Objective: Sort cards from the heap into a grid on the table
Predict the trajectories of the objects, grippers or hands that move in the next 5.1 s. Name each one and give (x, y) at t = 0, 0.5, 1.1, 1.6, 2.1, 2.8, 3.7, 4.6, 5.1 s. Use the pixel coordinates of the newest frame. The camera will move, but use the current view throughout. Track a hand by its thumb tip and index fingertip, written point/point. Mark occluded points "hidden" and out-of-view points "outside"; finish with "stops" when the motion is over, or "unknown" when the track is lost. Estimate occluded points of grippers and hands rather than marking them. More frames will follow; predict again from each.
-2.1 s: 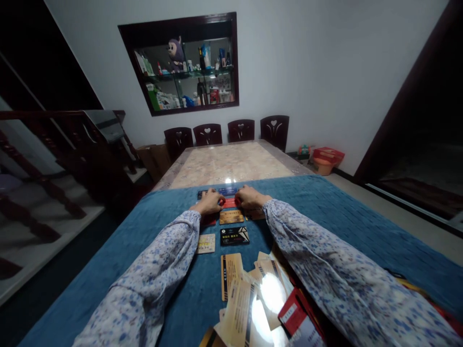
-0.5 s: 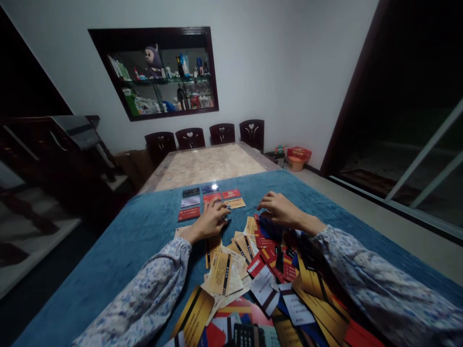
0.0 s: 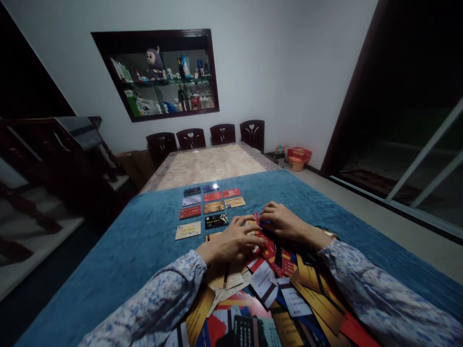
red card with gold lettering: (266, 245) (267, 247) (255, 243) (241, 241) (238, 239) (236, 234) (237, 230) (235, 227) (236, 224)
left hand: (253, 249)/(265, 244) (262, 252)/(266, 251) (241, 239)/(243, 240) (231, 238)/(231, 241) (224, 239)/(226, 243) (217, 237)/(228, 235) (223, 234)/(234, 228) (222, 230)/(231, 224) (222, 228)/(229, 225)
right hand: (263, 225)/(259, 226) (263, 227)/(260, 228) (257, 232)/(254, 233) (246, 248)/(248, 242) (249, 248)/(247, 246) (251, 233)/(248, 237) (251, 231)/(238, 220) (248, 227)/(241, 221) (250, 225)/(242, 220)

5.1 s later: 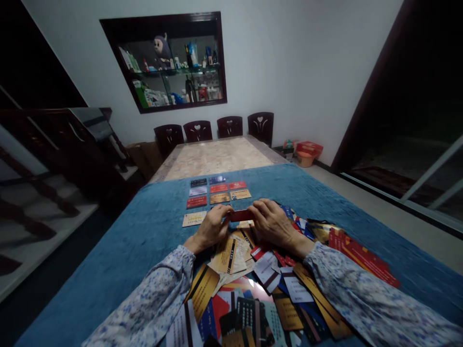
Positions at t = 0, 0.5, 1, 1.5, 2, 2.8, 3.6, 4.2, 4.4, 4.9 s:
red card with gold lettering: (241, 215) (244, 213) (239, 208) (225, 198) (217, 189) stops
left hand: (227, 217)/(234, 215) (232, 222)/(238, 209) (228, 217)/(234, 200) (219, 207)/(223, 194) (211, 195)/(213, 187) (212, 195)/(213, 191) (213, 194)/(212, 193) (212, 194)/(213, 191) (212, 194)/(216, 190) (217, 227)/(225, 221)
right hand: (255, 216)/(248, 211) (256, 215)/(249, 208) (252, 212)/(243, 202) (240, 204)/(232, 193) (228, 192)/(226, 188) (226, 191)/(225, 189) (227, 192)/(225, 190) (226, 191)/(225, 189) (226, 190)/(225, 186) (232, 206)/(226, 204)

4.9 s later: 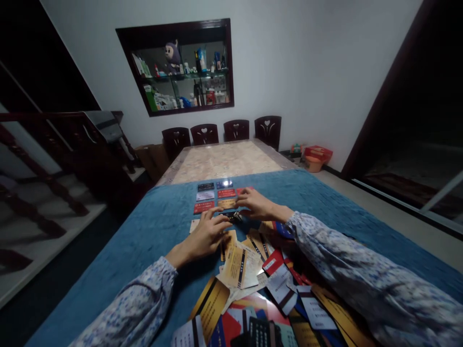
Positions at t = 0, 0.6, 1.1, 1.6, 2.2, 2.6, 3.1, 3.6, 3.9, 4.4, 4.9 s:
tan card with black stripe: (235, 266) (235, 266) (231, 262) (232, 260) (234, 258) (234, 257) (236, 254) (234, 247) (233, 244) (232, 240) (231, 236)
left hand: (226, 235)/(234, 229) (236, 275)/(226, 255) (228, 259)/(226, 252) (231, 259)/(228, 260) (235, 271)/(228, 265) (233, 271)/(229, 267) (224, 260)/(226, 266) (219, 249)/(228, 250) (219, 247)/(230, 245) (218, 243)/(230, 237) (216, 238)/(228, 232)
right hand: (241, 213)/(234, 210) (242, 252)/(229, 251) (246, 259)/(239, 253) (247, 259)/(238, 252) (248, 261)/(240, 255) (248, 263)/(243, 257) (243, 247)/(241, 251) (245, 241)/(238, 241) (247, 240)/(237, 237) (245, 240)/(235, 233) (244, 233)/(236, 227)

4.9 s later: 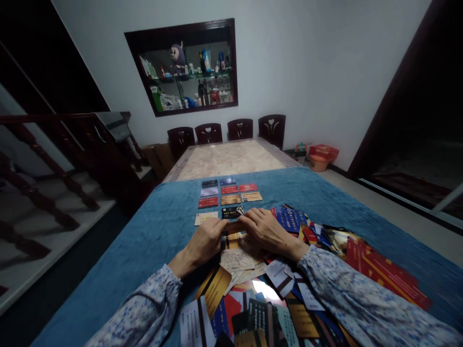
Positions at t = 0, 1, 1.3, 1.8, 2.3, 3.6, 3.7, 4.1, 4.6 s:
tan card with black stripe: (233, 227) (243, 216) (248, 212) (252, 199) (252, 192) (252, 194) stops
left hand: (219, 229)/(230, 224) (231, 223)/(237, 213) (233, 220)/(239, 207) (240, 207)/(245, 193) (242, 200)/(243, 194) (244, 202)/(244, 200) (244, 202)/(244, 200) (244, 201)/(244, 199) (244, 210)/(246, 205)
right hand: (245, 225)/(238, 220) (254, 217)/(245, 210) (257, 214)/(250, 208) (261, 201)/(253, 193) (262, 197)/(258, 194) (261, 201)/(258, 198) (260, 201)/(258, 198) (261, 201)/(257, 197) (261, 200)/(255, 191)

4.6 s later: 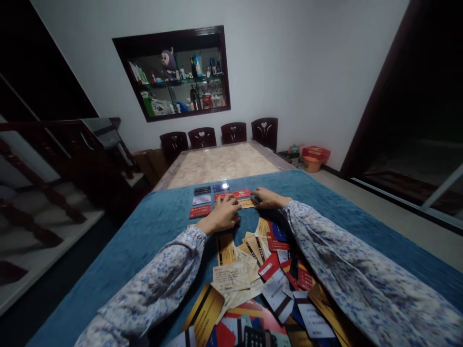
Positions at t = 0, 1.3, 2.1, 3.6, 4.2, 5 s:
cream printed card: (231, 277) (231, 277) (231, 277) (228, 258) (225, 250) (223, 245)
left hand: (238, 219)/(241, 214) (226, 273)/(227, 257) (225, 273)/(225, 266) (216, 262)/(221, 270) (211, 258)/(222, 260) (207, 255)/(214, 258)
right hand: (256, 207)/(250, 197) (238, 281)/(230, 263) (242, 282)/(232, 268) (241, 253)/(233, 255) (238, 248)/(236, 251) (228, 238)/(223, 238)

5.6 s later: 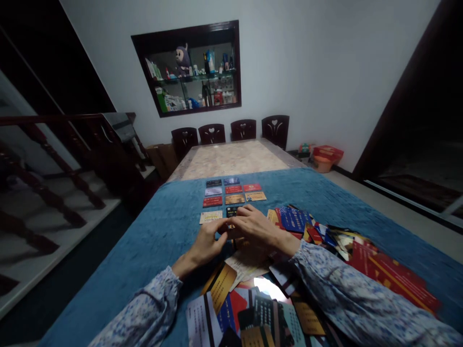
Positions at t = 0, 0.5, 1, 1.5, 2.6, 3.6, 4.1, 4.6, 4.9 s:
cream printed card: (234, 232) (232, 235) (233, 233) (234, 233) (231, 230) (211, 216) stops
left hand: (225, 233)/(233, 224) (228, 235)/(234, 233) (221, 236)/(228, 231) (221, 239)/(228, 234) (221, 240)/(229, 222) (202, 222)/(208, 214) (203, 223)/(209, 217) (203, 224)/(208, 217) (202, 224)/(207, 221)
right hand: (228, 232)/(230, 227) (231, 234)/(235, 232) (245, 233)/(241, 229) (247, 237)/(238, 226) (246, 232)/(239, 225) (221, 223)/(221, 215) (221, 224)/(222, 217) stops

